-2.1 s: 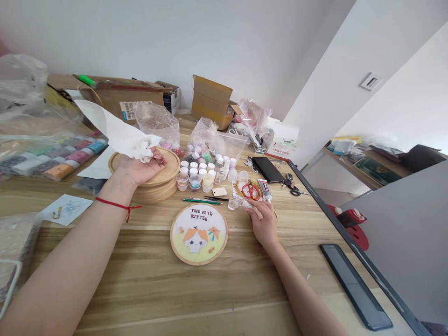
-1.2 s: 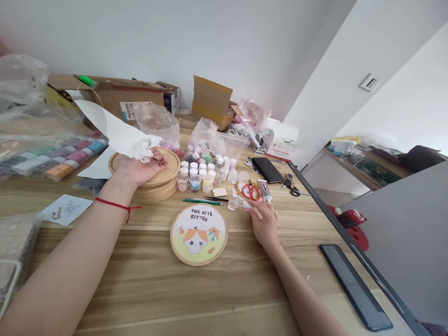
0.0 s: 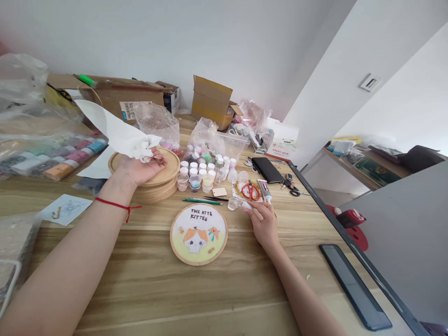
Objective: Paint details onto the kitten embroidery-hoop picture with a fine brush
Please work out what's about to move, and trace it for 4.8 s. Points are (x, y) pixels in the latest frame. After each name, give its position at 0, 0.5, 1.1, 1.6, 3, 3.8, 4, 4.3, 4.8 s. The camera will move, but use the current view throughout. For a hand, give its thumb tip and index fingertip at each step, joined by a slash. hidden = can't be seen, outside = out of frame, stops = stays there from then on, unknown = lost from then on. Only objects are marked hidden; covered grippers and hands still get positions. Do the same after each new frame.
white paper tissue: (122, 133) (122, 133) (123, 133) (123, 133) (125, 135) (181, 158) (184, 163) (217, 173) (198, 172)
small clear plastic jar: (246, 205) (246, 205) (246, 205) (246, 207) (250, 201) (216, 167) (209, 162) stops
left hand: (145, 145)/(143, 147) (145, 145)/(143, 147) (145, 145)/(143, 147) (145, 145)/(143, 147) (143, 145)/(143, 148) (185, 133)/(187, 150) (190, 132)/(190, 152) (195, 139)/(197, 161) (191, 147)/(187, 168)
right hand: (248, 208)/(247, 204) (249, 209)/(248, 204) (249, 210)/(247, 205) (249, 211)/(248, 206) (254, 203)/(253, 200) (223, 173)/(214, 175) (220, 166)/(206, 170) (218, 172)/(211, 165) (207, 191)/(200, 176)

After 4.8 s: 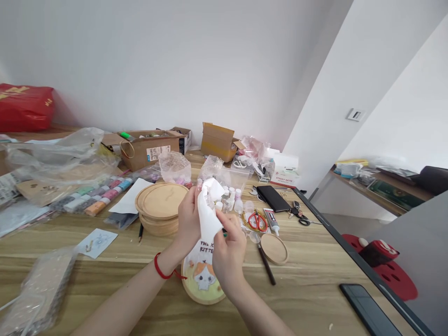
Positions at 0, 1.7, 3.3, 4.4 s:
white paper tissue: (209, 207) (199, 208) (196, 219) (202, 221)
small clear plastic jar: (218, 202) (216, 209) stops
left hand: (203, 188)/(200, 205) (211, 188)/(208, 195) (210, 196)/(211, 186) (213, 197)/(213, 187)
right hand: (216, 224)/(211, 211) (221, 211)/(211, 215) (222, 208)/(211, 223) (221, 210)/(214, 228)

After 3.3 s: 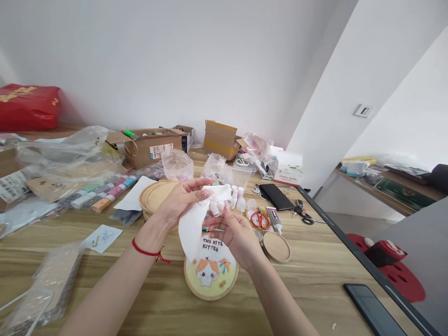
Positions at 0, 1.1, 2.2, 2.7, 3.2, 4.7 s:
white paper tissue: (198, 217) (204, 218) (218, 209) (217, 216) (214, 227) (161, 179)
small clear plastic jar: (216, 207) (219, 207) (230, 202) (230, 194) (221, 192) hidden
left hand: (213, 193)/(213, 184) (215, 194)/(215, 185) (216, 193)/(225, 190) (215, 184)/(228, 200) (229, 199)/(228, 196) (155, 161)/(166, 175)
right hand: (224, 205)/(213, 221) (223, 208)/(216, 225) (231, 207)/(230, 226) (231, 209)/(231, 218) (226, 217)/(221, 221) (169, 192)/(174, 212)

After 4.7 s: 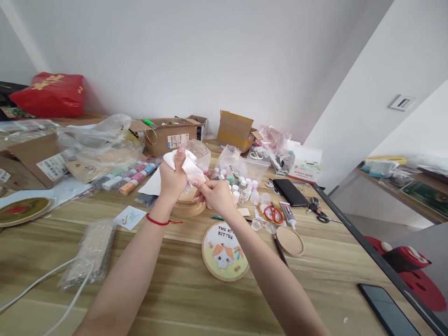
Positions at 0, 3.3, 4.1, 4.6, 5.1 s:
white paper tissue: (185, 166) hidden hidden (166, 163) (161, 233)
right hand: (192, 179)/(196, 198) (246, 190)/(250, 203) (249, 194)/(252, 205) (255, 186)/(246, 192) (170, 219)/(162, 228)

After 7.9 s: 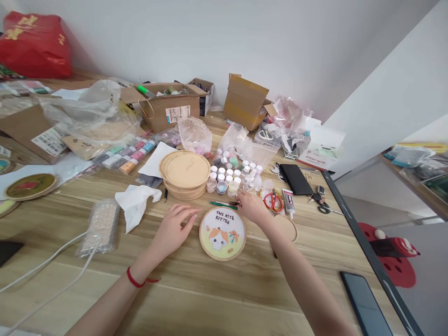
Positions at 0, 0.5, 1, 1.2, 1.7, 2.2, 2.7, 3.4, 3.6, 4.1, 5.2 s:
black fine brush pen: (235, 203) (239, 199) (229, 208) (218, 213) (212, 269) (248, 211) (253, 202) (244, 210) stops
left hand: (195, 216)/(201, 213) (205, 218)/(212, 212) (224, 210)/(227, 201) (210, 219)/(217, 212) (198, 285)/(213, 270) (180, 216)/(185, 207) (184, 213)/(186, 212) (188, 216)/(190, 217) stops
right hand: (241, 204)/(238, 201) (241, 200)/(236, 202) (229, 210)/(220, 207) (218, 218)/(210, 218) (219, 262)/(205, 265) (251, 213)/(253, 212) (253, 203)/(257, 197) (237, 209)/(242, 206) (237, 210)/(242, 207) (236, 209)/(240, 207) (238, 209)/(243, 210)

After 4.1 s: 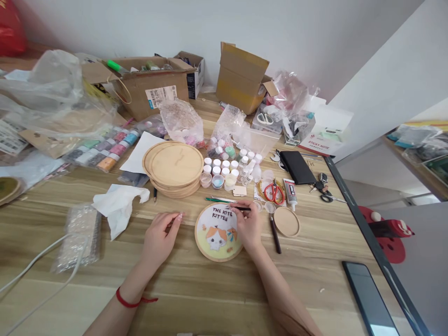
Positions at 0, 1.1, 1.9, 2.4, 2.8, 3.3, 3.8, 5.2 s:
black fine brush pen: (239, 208) (243, 208) (270, 185) (266, 185) (284, 184) (270, 243) (258, 258) (258, 258)
left hand: (181, 217)/(183, 218) (181, 218)/(183, 218) (181, 219)/(184, 218) (183, 219)/(184, 219) (182, 218)/(185, 219) (177, 220)/(183, 218) (178, 222)/(169, 246) (151, 227)/(140, 186)
right hand: (234, 206)/(238, 204) (236, 206)/(242, 207) (266, 184)/(271, 184) (265, 187)/(265, 183) (275, 185)/(279, 178) (267, 224)/(265, 215) (266, 234)/(261, 247) (171, 256)/(154, 224)

